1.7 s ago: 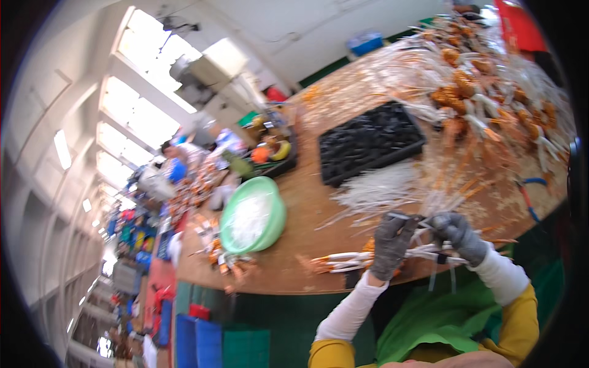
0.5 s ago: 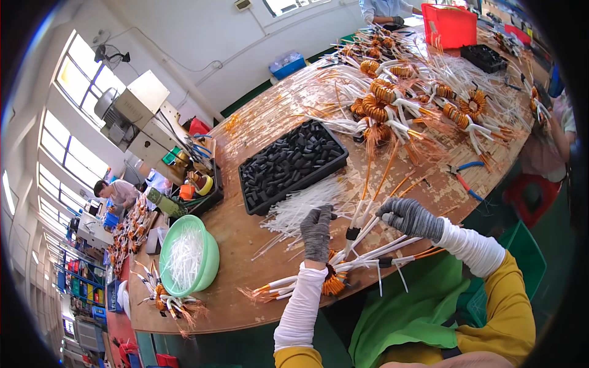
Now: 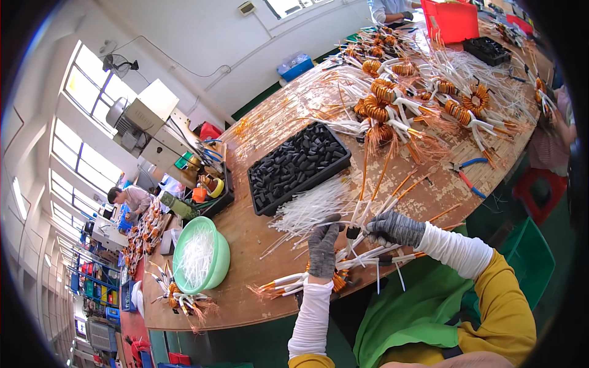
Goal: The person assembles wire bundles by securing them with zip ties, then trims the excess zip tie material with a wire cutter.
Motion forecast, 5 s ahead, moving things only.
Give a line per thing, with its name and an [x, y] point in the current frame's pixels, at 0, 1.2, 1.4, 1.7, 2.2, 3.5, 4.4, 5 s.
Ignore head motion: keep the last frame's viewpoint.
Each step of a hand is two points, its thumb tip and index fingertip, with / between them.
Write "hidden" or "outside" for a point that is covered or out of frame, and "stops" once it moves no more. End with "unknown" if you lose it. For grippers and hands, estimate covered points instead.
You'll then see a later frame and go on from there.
copper toroid coil with white-sleeved leads: [337, 276] [325, 269] [326, 269] [325, 270] [327, 268] [324, 268] [325, 266] [327, 271]
white zip tie: [342, 224] [361, 232] [363, 235] [362, 242] [349, 238] [370, 242] [364, 242] [364, 242]
wire cutter with red and blue handles: [467, 174] [467, 174] [467, 174] [467, 174] [467, 174] [467, 174] [472, 163] [429, 236]
left hand: [337, 225]/[340, 219] [364, 236]/[361, 228] [365, 242]/[365, 233] [364, 237]/[359, 226] [371, 236]/[364, 222] [369, 235]/[369, 226] [376, 281]/[361, 262] [396, 274]/[399, 266]
right hand: [372, 225]/[371, 236] [372, 233]/[370, 241] [371, 240]/[372, 244] [369, 257]/[370, 255] [361, 250]/[361, 245] [391, 211]/[394, 206] [478, 174]/[480, 159] [449, 239]/[436, 218]

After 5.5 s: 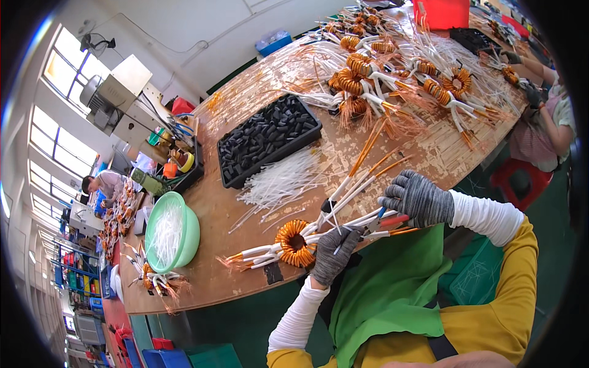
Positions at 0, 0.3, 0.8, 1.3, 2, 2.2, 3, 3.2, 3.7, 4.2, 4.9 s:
white zip tie: [333, 216] [333, 216] [333, 216] [333, 216] [333, 216] [333, 216] [329, 213] [329, 213] [321, 222] [328, 221] hidden
wire cutter with red and blue handles: [381, 219] [389, 222] [382, 229] [364, 227] [367, 208] [356, 188] [338, 188] [339, 189] [321, 202] [323, 208] [415, 172]
bunch of white zip tie offcuts: [339, 247] [337, 250] [333, 250] [341, 250] [325, 252] [331, 262] [348, 244] [349, 245] [349, 250] [359, 247] hidden
left hand: [358, 235]/[361, 231] [357, 237]/[360, 233] [354, 236]/[358, 232] [334, 241]/[342, 239] [310, 252]/[322, 258] [315, 244]/[324, 242] [335, 224]/[347, 225] [333, 225]/[346, 230] [328, 233]/[341, 239] [339, 230]/[347, 236] [201, 232]/[185, 223]
right hand: [407, 221]/[388, 202] [414, 218]/[393, 203] [404, 222]/[390, 212] [381, 217]/[369, 206] [396, 212]/[381, 193] [377, 186]/[366, 170] [366, 186]/[358, 176] [367, 187]/[363, 178] [350, 196]/[341, 186] [356, 201]/[360, 193] [431, 186]/[430, 162]

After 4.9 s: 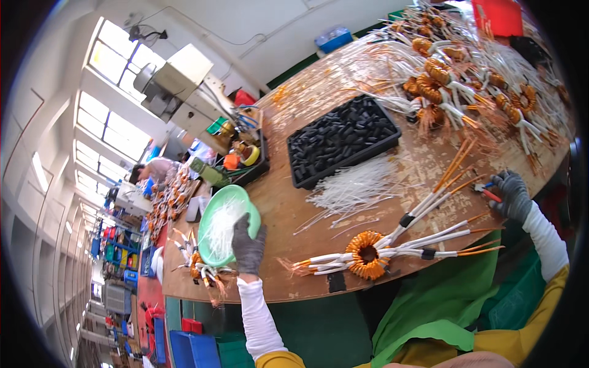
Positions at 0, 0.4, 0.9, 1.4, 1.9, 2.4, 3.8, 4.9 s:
copper toroid coil with white-sleeved leads: [368, 255] [368, 255] [370, 254] [357, 259] [332, 242] [356, 238] [376, 265] [371, 257]
wire cutter with red and blue handles: [488, 190] [494, 196] [508, 211] stops
left hand: [265, 229]/[248, 217] [335, 260]/[328, 236] [378, 253]/[370, 233] [360, 258]/[353, 236] [328, 250]/[327, 230] [351, 245]/[359, 230] [409, 233]/[407, 218] [417, 224]/[410, 221]
right hand: [496, 205]/[498, 180] [487, 206]/[490, 194] [444, 261]/[438, 215] [443, 244]/[441, 229] [435, 223]/[437, 216] [444, 203]/[444, 199] [442, 249]/[441, 233] [363, 195]/[377, 169]

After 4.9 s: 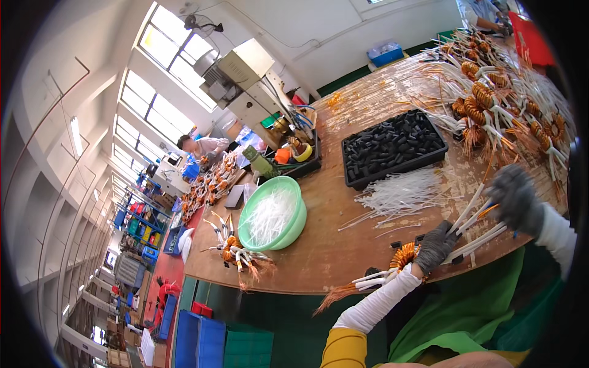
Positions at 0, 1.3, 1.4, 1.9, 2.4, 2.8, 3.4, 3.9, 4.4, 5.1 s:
left hand: [452, 233]/[446, 231] [457, 245]/[456, 239] [457, 246]/[457, 239] [457, 247]/[459, 237] [459, 248]/[460, 237] [459, 252]/[461, 239] [459, 251]/[460, 237] [459, 246]/[459, 236] [456, 245]/[457, 235] [452, 242]/[449, 242]
right hand: [413, 197]/[426, 175] [432, 151]/[423, 134] [430, 153]/[424, 136] [413, 148]/[420, 139] [416, 111]/[416, 115] [404, 150]/[411, 139] [407, 148]/[411, 139] [416, 122]/[417, 126] [417, 115]/[413, 121] [430, 89]/[429, 99]

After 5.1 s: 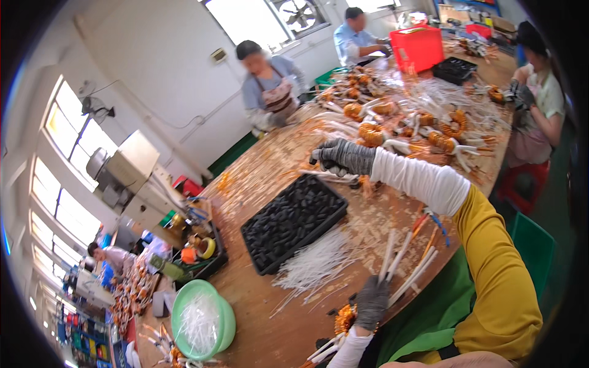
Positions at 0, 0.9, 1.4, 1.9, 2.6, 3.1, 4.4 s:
short black sleeve: [313, 161] [429, 170] [427, 175] [419, 207] [392, 271] [393, 266] [393, 266]
short black sleeve: hidden hidden hidden hidden hidden [388, 172] [393, 226]
right hand: [318, 153]/[319, 163] [432, 160]/[434, 172] [429, 165]/[429, 176] [421, 202]/[421, 210] [397, 266]/[398, 269] [392, 173]/[398, 182] [379, 163]/[379, 166]

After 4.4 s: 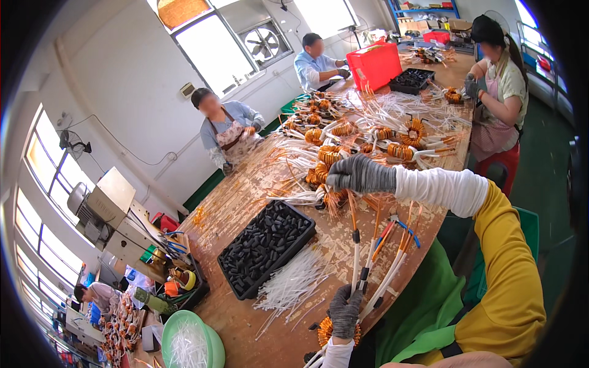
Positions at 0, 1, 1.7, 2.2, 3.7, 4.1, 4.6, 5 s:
short black sleeve: [356, 236] [358, 241] [353, 243] [353, 282] stops
left hand: [361, 291]/[360, 288] [360, 290]/[358, 285] [359, 290]/[357, 283] [358, 288]/[357, 282] [353, 282]/[353, 274] [359, 289]/[358, 278] [390, 281]/[387, 282] [389, 282]/[386, 283]
right hand: [333, 180]/[335, 183] [352, 241]/[365, 238] [353, 241]/[355, 240] [349, 276]/[354, 274] [360, 277]/[359, 278] [428, 193]/[414, 193] [440, 210]/[432, 211] [431, 194]/[430, 209]

